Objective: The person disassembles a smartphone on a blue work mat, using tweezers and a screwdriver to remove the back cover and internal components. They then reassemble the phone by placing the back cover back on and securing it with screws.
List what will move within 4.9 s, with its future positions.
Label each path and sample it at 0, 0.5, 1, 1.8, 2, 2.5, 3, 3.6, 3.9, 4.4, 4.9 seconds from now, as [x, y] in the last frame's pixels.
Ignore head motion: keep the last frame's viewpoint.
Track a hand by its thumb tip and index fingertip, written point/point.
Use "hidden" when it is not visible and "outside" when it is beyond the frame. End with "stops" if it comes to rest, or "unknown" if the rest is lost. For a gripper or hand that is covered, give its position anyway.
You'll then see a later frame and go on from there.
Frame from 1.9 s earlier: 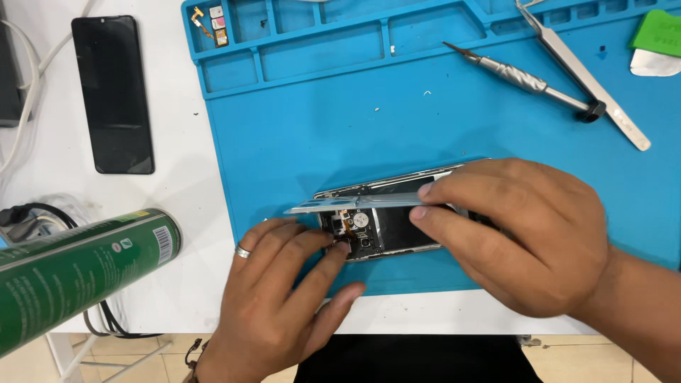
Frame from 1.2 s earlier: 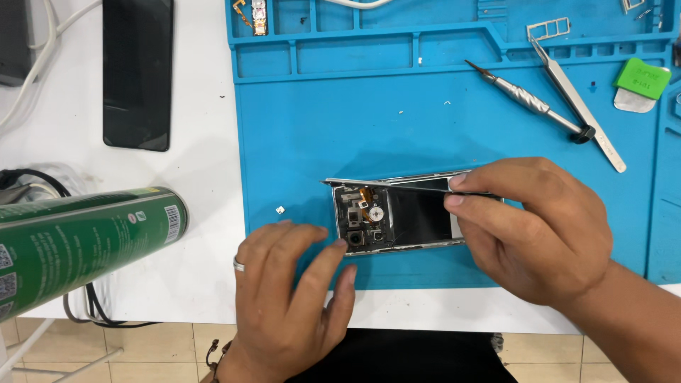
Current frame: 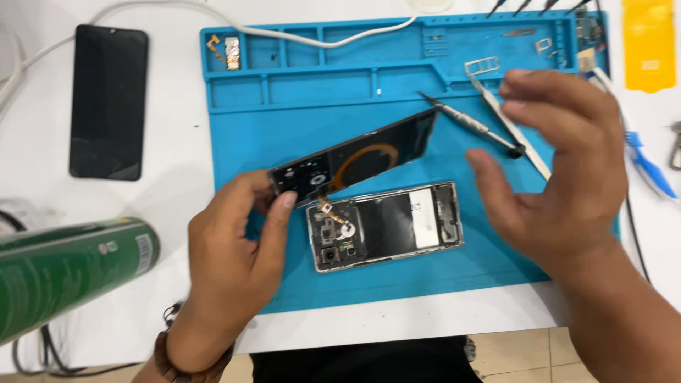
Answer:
grey phone back cover with orange coil: [356, 160] [316, 156] stops
silver curved tweezers: [510, 126] [496, 120] [586, 91] [443, 206] [429, 199] [426, 205] stops
left hand: [284, 196]/[279, 196] [252, 194]/[210, 142] [253, 212]/[236, 173] [324, 279]/[319, 241] [326, 296]/[317, 273] [334, 298]/[325, 284] [335, 298]/[324, 283] [335, 297]/[326, 282] [334, 295]/[325, 283] [336, 300]/[325, 283] [340, 303]/[327, 285]
right hand: [473, 144]/[512, 108] [518, 139]/[520, 131] [580, 99]/[577, 101] [395, 223]/[379, 220] [372, 239]/[372, 225] [366, 241]/[366, 234] [366, 241]/[365, 234] [365, 241]/[367, 234] [366, 241]/[368, 236] [365, 242]/[367, 237] [372, 243]/[369, 233]

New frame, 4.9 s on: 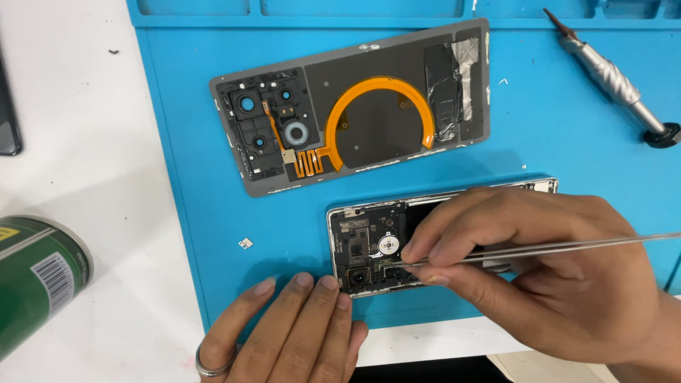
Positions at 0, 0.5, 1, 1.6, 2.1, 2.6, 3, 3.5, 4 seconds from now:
grey phone back cover with orange coil: [353, 106] [353, 106] [353, 106] [353, 106] [353, 106] [352, 98] [354, 95] [377, 116] [389, 118]
silver curved tweezers: [559, 248] [561, 247] [560, 249] [560, 249] [610, 256] outside outside outside outside
left hand: [371, 339]/[350, 305] [367, 331]/[350, 304] [366, 332]/[349, 305] [366, 332]/[349, 305] [362, 343]/[349, 310] [267, 185]/[181, 78] [278, 192]/[208, 43] [262, 200]/[255, 123] [264, 224]/[211, 114]
right hand: [435, 276]/[433, 261] [423, 276]/[426, 263] [431, 273]/[427, 256] [427, 277]/[426, 259] [522, 270]/[514, 245] outside outside [349, 203]/[332, 143] [318, 176]/[325, 190]

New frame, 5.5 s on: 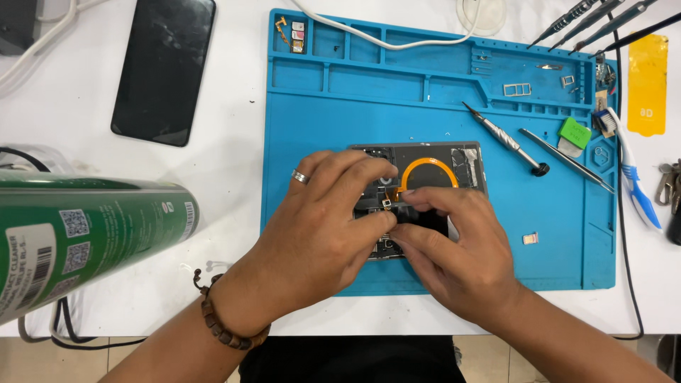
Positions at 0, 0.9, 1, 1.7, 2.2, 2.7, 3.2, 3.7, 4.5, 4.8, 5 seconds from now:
left hand: [379, 216]/[378, 224] [388, 224]/[377, 236] [386, 223]/[375, 237] [388, 221]/[376, 237] [383, 220]/[370, 239] stops
right hand: [402, 230]/[395, 225] [392, 243]/[390, 243] [392, 244]/[389, 243] [409, 241]/[387, 242] [403, 244]/[390, 243] [392, 243]/[391, 243] [390, 240]/[388, 241] [408, 301]/[439, 280] [390, 335]/[426, 291] [386, 334]/[423, 289] [382, 333]/[419, 287]

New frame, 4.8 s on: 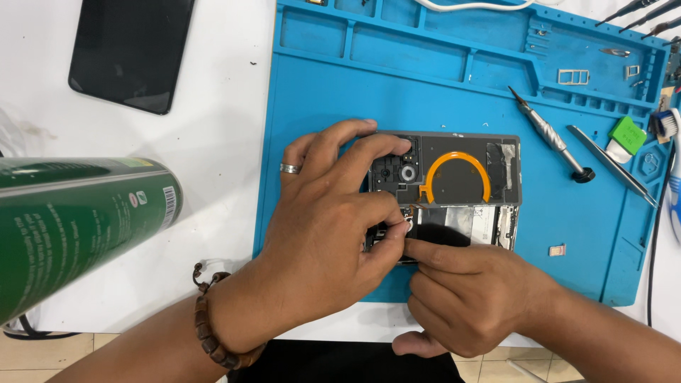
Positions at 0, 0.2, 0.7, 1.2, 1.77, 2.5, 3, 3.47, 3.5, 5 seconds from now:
left hand: [402, 225]/[384, 239] [401, 226]/[383, 241] [402, 225]/[384, 239] [403, 224]/[385, 239] [402, 224]/[384, 237] [404, 225]/[388, 234] [397, 224]/[380, 237] [397, 224]/[380, 237] [398, 224]/[381, 237] [320, 232]/[326, 209]
right hand: [394, 351]/[437, 300] [390, 349]/[433, 297] [396, 356]/[438, 301] [404, 363]/[440, 304] [403, 359]/[438, 301] [401, 327]/[426, 289] [405, 260]/[409, 250] [407, 251]/[397, 242] [408, 251]/[397, 242] [521, 200]/[523, 195]

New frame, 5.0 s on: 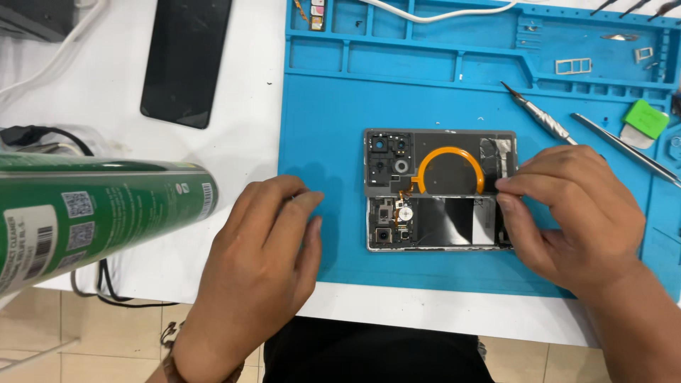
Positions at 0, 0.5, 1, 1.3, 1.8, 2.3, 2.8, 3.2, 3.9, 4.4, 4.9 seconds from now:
tiny silver metal bracket: hidden hidden [259, 240] [262, 244] [313, 248] [377, 252] [404, 257] [410, 251] [415, 255] [408, 247] [411, 252]
left hand: [312, 216]/[316, 197] [222, 207]/[275, 195] [259, 250]/[255, 222] [257, 247]/[253, 242] [258, 250]/[256, 249] [374, 250]/[375, 232] [397, 253]/[392, 242] [405, 252]/[397, 227] [400, 264]/[396, 254] [390, 250]/[384, 238] [407, 250]/[401, 251]
right hand: [505, 189]/[506, 184] [501, 192]/[502, 176] [506, 192]/[506, 190] [502, 191]/[504, 189] [501, 188]/[500, 191] [444, 260]/[441, 245] [406, 266]/[412, 253] [412, 259]/[413, 250] [409, 260]/[421, 249] [404, 250]/[416, 241] [408, 257]/[418, 248]

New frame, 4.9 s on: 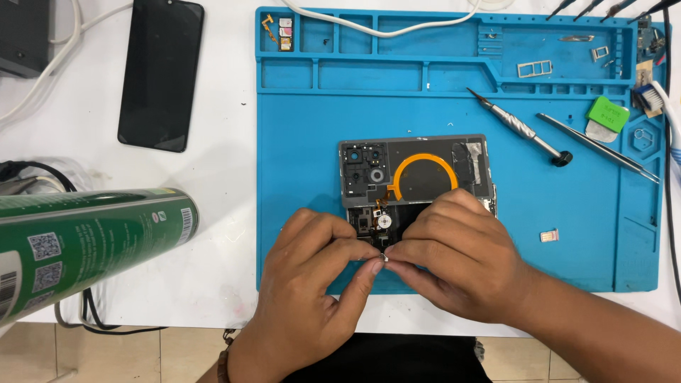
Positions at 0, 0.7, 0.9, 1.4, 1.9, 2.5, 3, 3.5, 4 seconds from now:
left hand: [379, 257]/[376, 257] [376, 253]/[369, 255] [374, 251]/[369, 255] [341, 254]/[344, 241] [347, 254]/[361, 240] [355, 256]/[362, 238] [361, 255]/[365, 236] stops
right hand: [383, 263]/[392, 253] [383, 257]/[385, 250] [383, 249]/[390, 251] [377, 239]/[380, 236] [378, 239]/[377, 236] [377, 243]/[380, 238] [384, 249]/[379, 239] [388, 250]/[379, 237] [390, 247]/[379, 236]

